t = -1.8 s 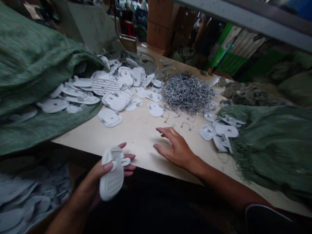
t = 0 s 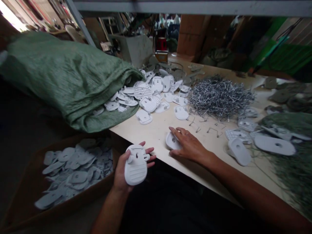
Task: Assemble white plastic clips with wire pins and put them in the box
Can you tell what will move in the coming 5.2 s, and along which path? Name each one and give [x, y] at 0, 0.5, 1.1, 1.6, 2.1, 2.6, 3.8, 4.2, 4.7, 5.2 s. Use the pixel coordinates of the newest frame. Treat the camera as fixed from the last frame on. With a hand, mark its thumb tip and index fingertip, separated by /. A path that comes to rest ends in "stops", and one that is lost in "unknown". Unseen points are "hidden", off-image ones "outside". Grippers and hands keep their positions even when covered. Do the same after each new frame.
white ribbed plastic clip plate: [136, 164] [138, 161] [138, 162] [135, 169] [133, 168] [131, 165] [163, 138] stops
white plastic clip body: [173, 140] [162, 151] [157, 156] [152, 163] [150, 162] [145, 159] [164, 132] stops
bent wire spring pin: hidden hidden hidden hidden hidden hidden [193, 133] [163, 156] [145, 172] [101, 169]
left hand: [133, 149]/[144, 143] [133, 151]/[142, 139] [136, 159]/[138, 142] [125, 156]/[137, 147] [126, 159]/[135, 147] [128, 157]/[133, 145] [154, 146]/[152, 127] [166, 164]/[164, 152] [141, 178]/[143, 172] [91, 176]/[98, 171]
right hand: [171, 153]/[169, 128] [159, 162]/[153, 140] [147, 174]/[149, 143] [142, 188]/[145, 146] [140, 190]/[141, 146] [134, 185]/[134, 146] [189, 132]/[189, 133] [163, 158]/[163, 157] [146, 190]/[145, 176] [184, 173]/[181, 149]

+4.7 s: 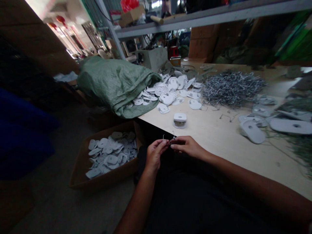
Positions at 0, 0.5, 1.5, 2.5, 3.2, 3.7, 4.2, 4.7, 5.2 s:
white ribbed plastic clip plate: [180, 123] [180, 123] [180, 123] [180, 123] [180, 123] [180, 123] [180, 123] [185, 129] [185, 131]
white plastic clip body: [180, 117] [180, 117] [180, 117] [180, 117] [180, 117] [180, 117] [180, 117] [187, 124] [187, 125]
bent wire spring pin: [169, 138] [140, 135] [155, 120] [181, 133] [180, 130] [180, 130] [179, 129] [184, 131] [186, 132]
left hand: [167, 140]/[167, 141] [135, 136]/[137, 137] [149, 118]/[152, 120] [178, 130]/[177, 131] [179, 124]/[177, 127] [178, 123]/[177, 128] [180, 122]/[176, 126] [182, 128]/[186, 122] [180, 129]/[184, 125]
right hand: [170, 147]/[168, 144] [199, 148]/[196, 130] [236, 163]/[232, 143] [196, 133]/[194, 131] [182, 127]/[181, 132] [181, 127]/[181, 130] [181, 125]/[184, 128] [189, 130]/[192, 129] [194, 131]/[194, 123]

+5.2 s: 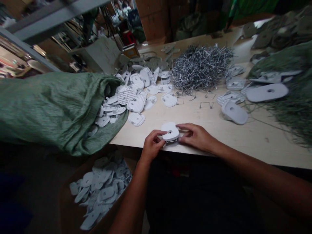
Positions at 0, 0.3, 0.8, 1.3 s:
white ribbed plastic clip plate: [171, 137] [169, 136] [163, 154] [115, 185]
white plastic clip body: [170, 131] [168, 130] [159, 148] [113, 183]
left hand: [164, 141]/[166, 134] [165, 140]/[166, 133] [155, 159]/[153, 151] [117, 185]/[115, 186]

